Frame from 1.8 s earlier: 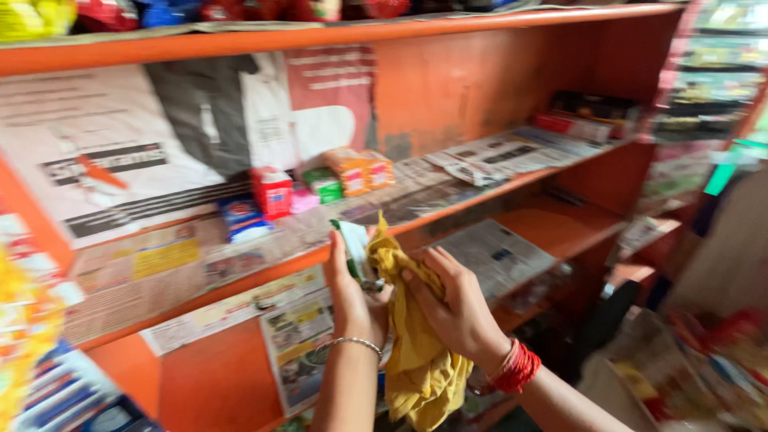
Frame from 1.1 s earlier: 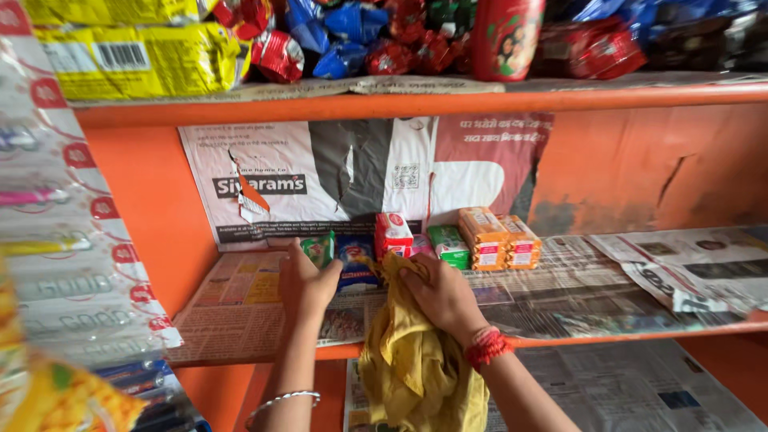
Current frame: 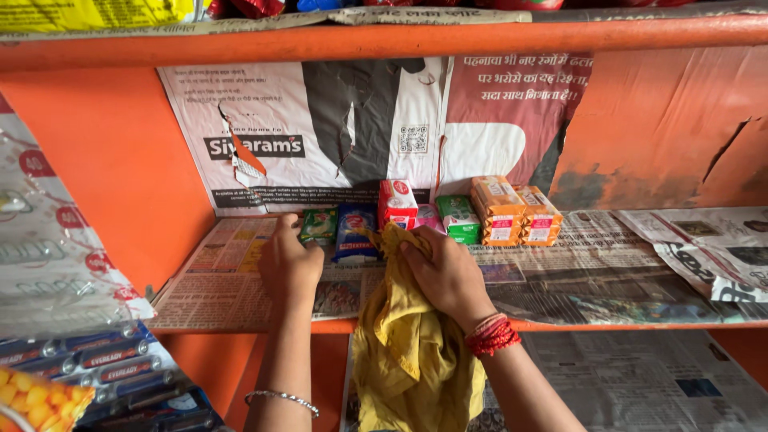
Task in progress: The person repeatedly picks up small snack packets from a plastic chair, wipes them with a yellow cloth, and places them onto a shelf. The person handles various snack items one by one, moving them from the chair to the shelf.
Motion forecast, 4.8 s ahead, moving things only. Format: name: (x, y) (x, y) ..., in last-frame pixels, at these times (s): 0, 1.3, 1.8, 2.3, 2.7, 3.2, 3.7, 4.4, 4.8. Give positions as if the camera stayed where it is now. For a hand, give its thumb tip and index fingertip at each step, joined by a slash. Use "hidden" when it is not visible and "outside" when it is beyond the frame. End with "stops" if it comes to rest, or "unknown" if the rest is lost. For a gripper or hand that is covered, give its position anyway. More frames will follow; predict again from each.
yellow cloth: (410, 342) (459, 352) outside hidden hidden hidden hidden hidden hidden
left hand: (310, 244)/(294, 218) (443, 352)/(448, 317) outside unknown
right hand: (405, 247)/(412, 240) (452, 367)/(463, 333) outside unknown

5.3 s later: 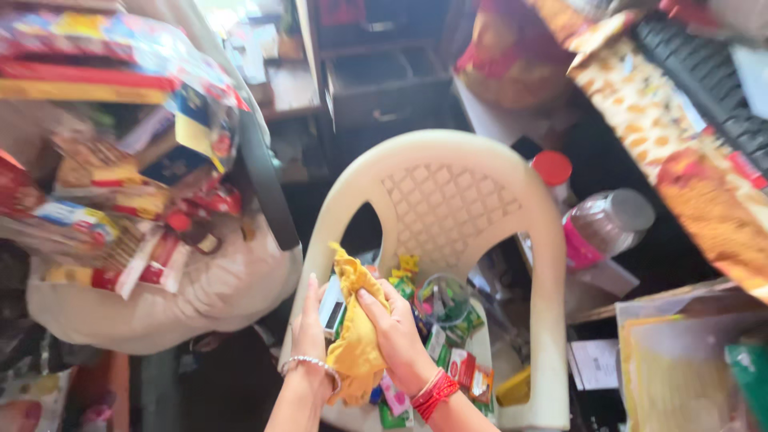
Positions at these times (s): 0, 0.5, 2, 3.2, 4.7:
yellow cloth: (354, 330) (336, 366) hidden hidden hidden
right hand: (364, 294)/(353, 286) (325, 304)/(333, 295) unknown

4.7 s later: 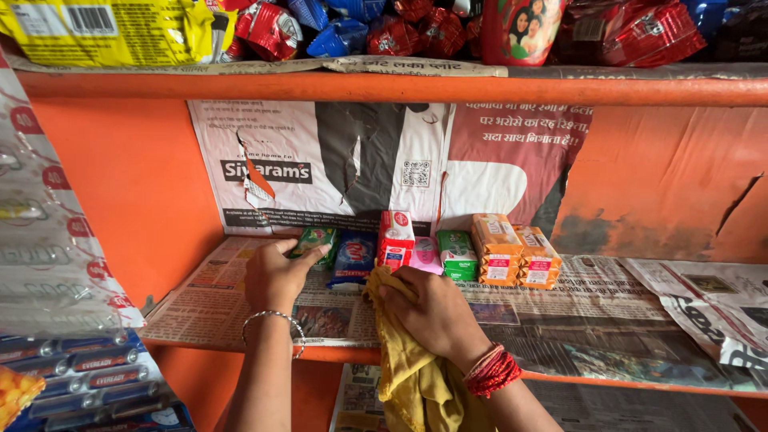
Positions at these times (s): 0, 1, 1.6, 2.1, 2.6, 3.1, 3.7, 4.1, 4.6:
yellow cloth: (420, 372) (429, 382) (427, 382) (425, 387) (427, 392) (422, 390) (407, 394) (380, 389) outside
left hand: (327, 250)/(293, 243) (308, 252)/(293, 240) (307, 261)/(292, 236) (306, 260)/(292, 240) (308, 261)/(297, 243) (307, 261)/(291, 241) (342, 262)/(334, 248) (369, 281)/(361, 264) outside
right hand: (385, 293)/(393, 288) (387, 289)/(394, 284) (383, 288)/(392, 282) (383, 288)/(392, 284) (383, 289)/(392, 284) (378, 289)/(391, 280) (378, 290)/(391, 275) (373, 384)/(390, 365) outside

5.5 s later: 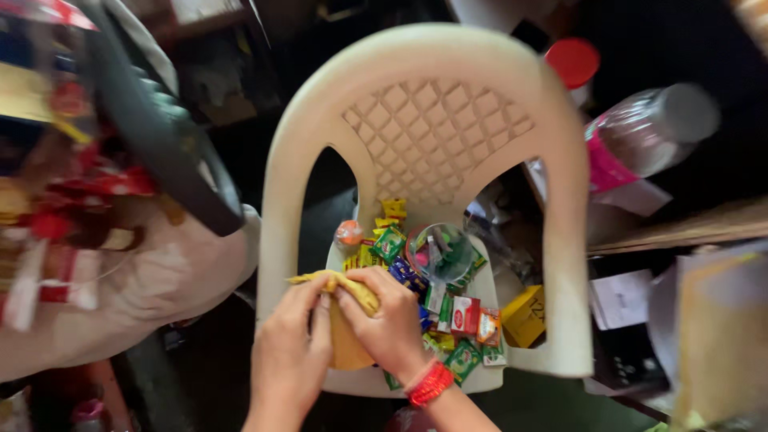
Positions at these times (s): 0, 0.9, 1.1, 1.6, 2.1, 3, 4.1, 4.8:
yellow cloth: (346, 322) (416, 230) (411, 230) (358, 217) (179, 352) hidden hidden hidden
green packet: (389, 244) (412, 203) (400, 204) hidden hidden hidden hidden hidden
left hand: (322, 297)/(326, 273) (400, 212)/(401, 200) (393, 219)/(387, 198) (342, 227)/(361, 218) (145, 298)/(216, 250) unknown
right hand: (338, 289)/(345, 275) (410, 252)/(411, 229) (402, 248)/(409, 227) (363, 202)/(367, 200) (136, 313)/(170, 297) unknown

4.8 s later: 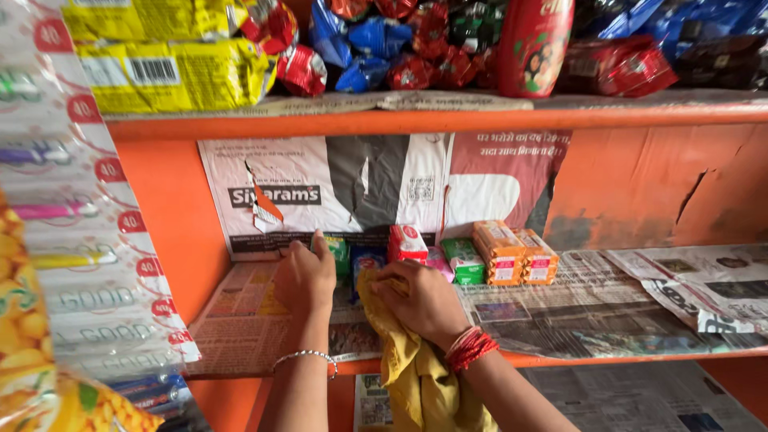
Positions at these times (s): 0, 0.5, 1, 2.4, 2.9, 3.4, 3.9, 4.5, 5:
yellow cloth: (418, 366) (427, 386) (428, 389) (428, 394) (437, 400) (447, 407) outside hidden hidden
green packet: (335, 253) (330, 259) (333, 259) (331, 264) (314, 286) (314, 286) hidden hidden hidden
left hand: (319, 234)/(307, 259) (355, 268)/(322, 276) (360, 266)/(321, 277) (331, 258)/(300, 256) (334, 209)/(314, 223) (386, 242)/(376, 244) (704, 348)/(693, 329) unknown
right hand: (378, 290)/(381, 279) (379, 289)/(384, 280) (380, 291)/(385, 282) (377, 294)/(383, 284) (392, 291)/(391, 277) (409, 291)/(410, 269) (696, 421)/(715, 390) unknown

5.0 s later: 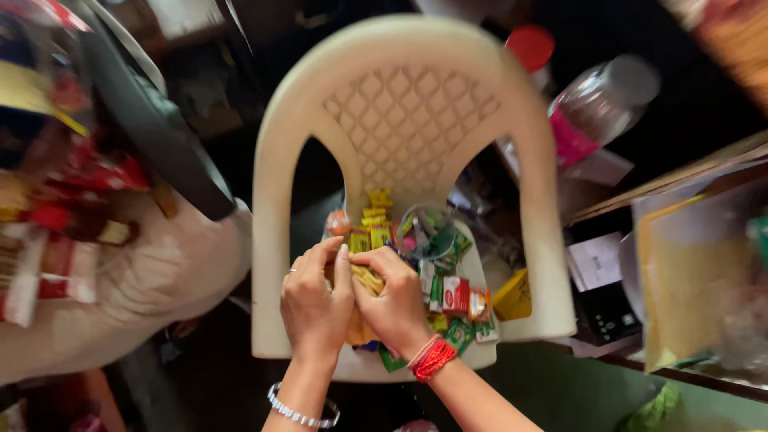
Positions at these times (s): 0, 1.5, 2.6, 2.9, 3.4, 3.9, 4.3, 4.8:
yellow cloth: (362, 300) (382, 233) (373, 251) (362, 311) outside hidden hidden hidden
yellow packet with red stripe: hidden (357, 221) (352, 221) (329, 240) outside hidden hidden hidden
left hand: (342, 251)/(337, 241) (369, 225)/(363, 221) (353, 235)/(346, 232) (322, 253)/(322, 243) outside/(2, 406) unknown
right hand: (349, 273)/(352, 259) (388, 229)/(384, 214) (379, 252)/(381, 241) (352, 294)/(369, 241) outside unknown

